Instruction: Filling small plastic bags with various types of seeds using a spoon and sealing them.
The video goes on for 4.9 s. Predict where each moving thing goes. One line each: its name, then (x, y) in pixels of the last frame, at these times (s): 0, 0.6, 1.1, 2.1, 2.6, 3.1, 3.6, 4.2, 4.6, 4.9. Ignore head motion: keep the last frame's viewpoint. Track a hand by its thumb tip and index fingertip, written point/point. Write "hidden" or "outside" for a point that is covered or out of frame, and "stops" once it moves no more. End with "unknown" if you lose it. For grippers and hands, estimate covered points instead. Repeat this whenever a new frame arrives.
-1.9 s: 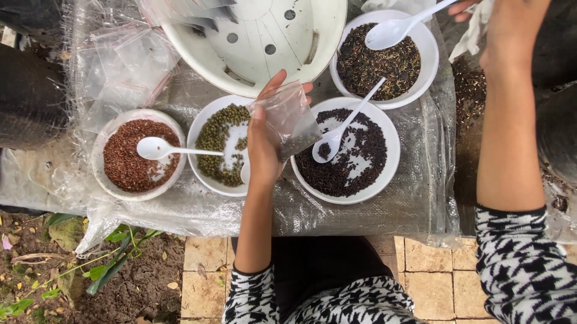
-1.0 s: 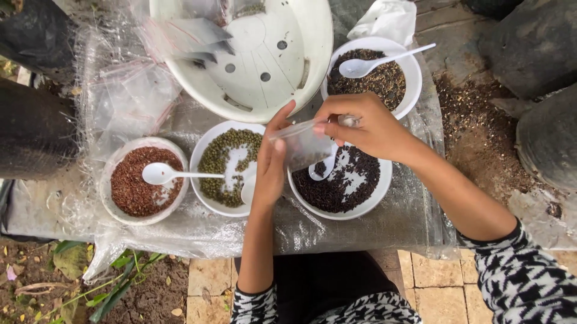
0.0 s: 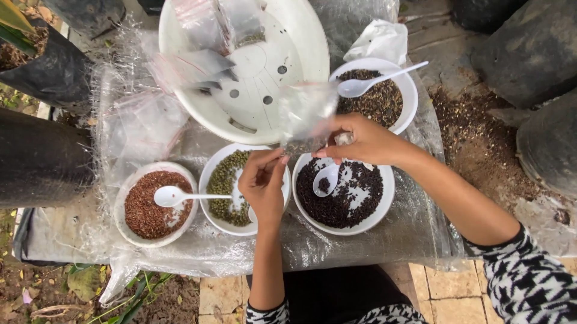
small zip bag of mixed seeds: (305, 117) (319, 166) (303, 147) (292, 127) (292, 130) (292, 124) (290, 120) (305, 94) (294, 113) (293, 119)
crumpled white tissue: (343, 138) (336, 139) (336, 145) (336, 144) (340, 142) (344, 140) (350, 131) (366, 119) (355, 128) (353, 132)
left hand: (283, 156)/(279, 151) (310, 164)/(292, 139) (294, 158)/(292, 150) (303, 161)/(289, 147) (300, 160)/(295, 154) (293, 161)/(283, 166) (287, 158)/(279, 151) (277, 157)/(278, 156) (288, 157)/(285, 154) (283, 158)/(282, 159)
right hand: (321, 149)/(309, 141) (316, 153)/(304, 144) (314, 154)/(302, 152) (313, 155)/(301, 143) (310, 163)/(302, 157) (317, 153)/(305, 146) (325, 140)/(318, 143) (335, 125)/(334, 132) (328, 137)/(323, 140) (324, 141)/(317, 141)

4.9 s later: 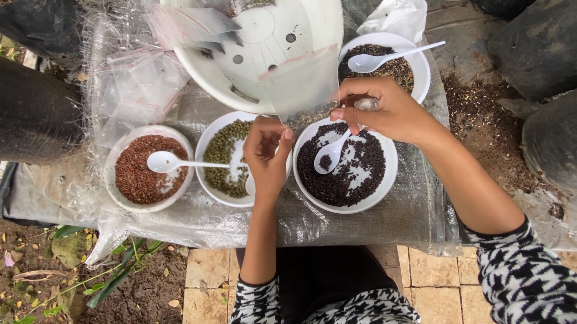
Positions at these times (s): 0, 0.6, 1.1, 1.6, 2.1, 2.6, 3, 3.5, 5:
small zip bag of mixed seeds: (303, 86) (308, 93) (306, 105) (303, 97) (299, 94) (300, 101) (316, 127) (322, 156) outside
crumpled white tissue: (366, 104) (358, 115) (349, 118) (348, 116) (355, 110) (353, 113) (357, 110) (358, 128) (413, 87)
left hand: (288, 129)/(287, 130) (282, 130)/(289, 129) (306, 135)/(297, 119) (298, 134)/(286, 135) (293, 128)/(285, 126) (289, 130)/(280, 118) (316, 142)/(317, 140) (308, 141)/(309, 136) outside
right hand: (334, 112)/(326, 112) (333, 128)/(324, 125) (321, 129)/(309, 119) (322, 126)/(311, 121) (326, 123)/(320, 121) (326, 123)/(317, 123) (327, 116)/(321, 110) (322, 142)/(319, 140) (369, 86)/(366, 89)

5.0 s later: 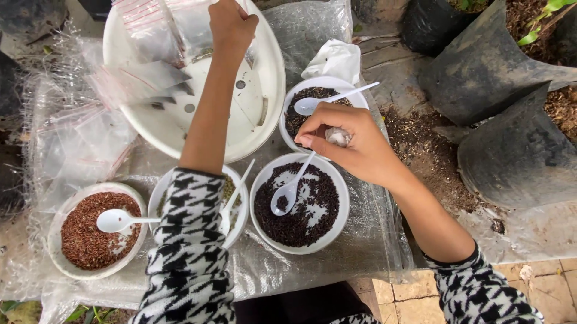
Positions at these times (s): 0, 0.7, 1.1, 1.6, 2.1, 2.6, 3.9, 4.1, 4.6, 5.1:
small zip bag of mixed seeds: (247, 43) (244, 62) stops
empty clear zip bag: hidden hidden (102, 135) (66, 153) (212, 200) (232, 199) (267, 214) (269, 217) (271, 236) (272, 233)
crumpled white tissue: (338, 137) (380, 114) (389, 116) (388, 117) (300, 180) (309, 177) (316, 192) (308, 199) (303, 201) (297, 204)
left hand: (247, 22)/(251, 31) (43, 75)/(55, 98) (125, 144)/(118, 135) (43, 130)/(47, 131) (167, 198)/(175, 201) (187, 201)/(195, 209) (309, 224)/(261, 190) (300, 245)/(265, 189) (282, 267)/(275, 196) (296, 254)/(270, 198)
right hand: (300, 139)/(297, 141) (343, 103)/(339, 108) (351, 94)/(350, 105) (349, 99)/(348, 109) (269, 190)/(252, 170) (278, 188)/(282, 194) (283, 203)/(277, 198) (285, 248)/(278, 229) (286, 246)/(279, 244) (311, 213)/(318, 204)

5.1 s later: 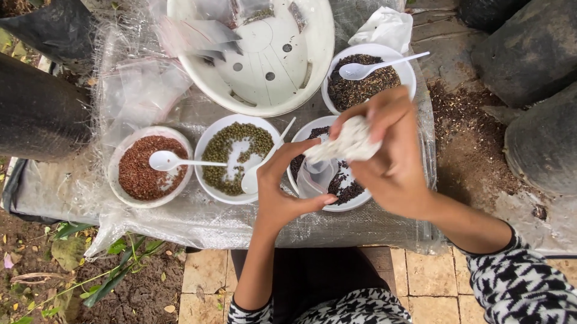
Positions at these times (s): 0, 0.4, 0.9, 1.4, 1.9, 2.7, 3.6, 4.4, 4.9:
empty clear zip bag: (316, 176) (307, 178) (306, 185) (285, 172) (287, 174) (271, 182) (282, 187) stops
crumpled white tissue: (347, 142) (315, 169) (290, 169) (268, 168) (270, 172) (264, 188) (278, 199) (277, 198) (275, 194)
left hand: (337, 197)/(316, 144) (332, 195)/(304, 148) (334, 199)/(316, 156) (218, 167)/(227, 135) (256, 167)/(278, 171) (238, 184)/(253, 167) (252, 182)/(282, 189) (233, 184)/(269, 194) (238, 191)/(265, 179)
right hand: (357, 158)/(371, 138) (315, 182)/(327, 174) (313, 241)/(318, 206) (322, 235)/(284, 180) (310, 236)/(283, 186) (303, 248)/(266, 182) (308, 245)/(267, 187) (291, 227)/(257, 185) (289, 209)/(276, 190)

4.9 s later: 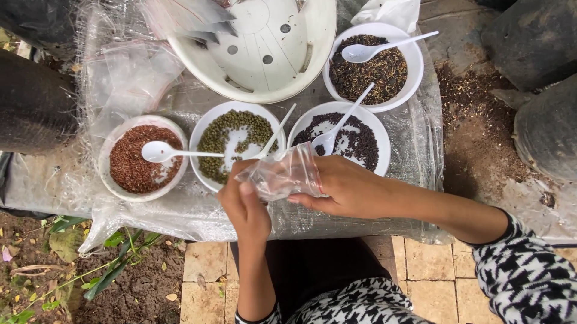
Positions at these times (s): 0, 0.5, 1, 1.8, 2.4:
empty clear zip bag: (281, 175) (283, 182) (276, 189) (260, 165) (292, 149)
crumpled white tissue: (275, 186) (287, 197) (296, 205) (309, 172) (365, 155)
left hand: (236, 184)/(265, 170) (237, 180)/(258, 175) (228, 181)/(249, 180) (215, 172)/(236, 172) (243, 153)/(263, 149)
right hand: (291, 202)/(277, 182) (298, 217)/(279, 197) (310, 227)/(300, 213) (329, 181)/(325, 170) (320, 142)/(312, 145)

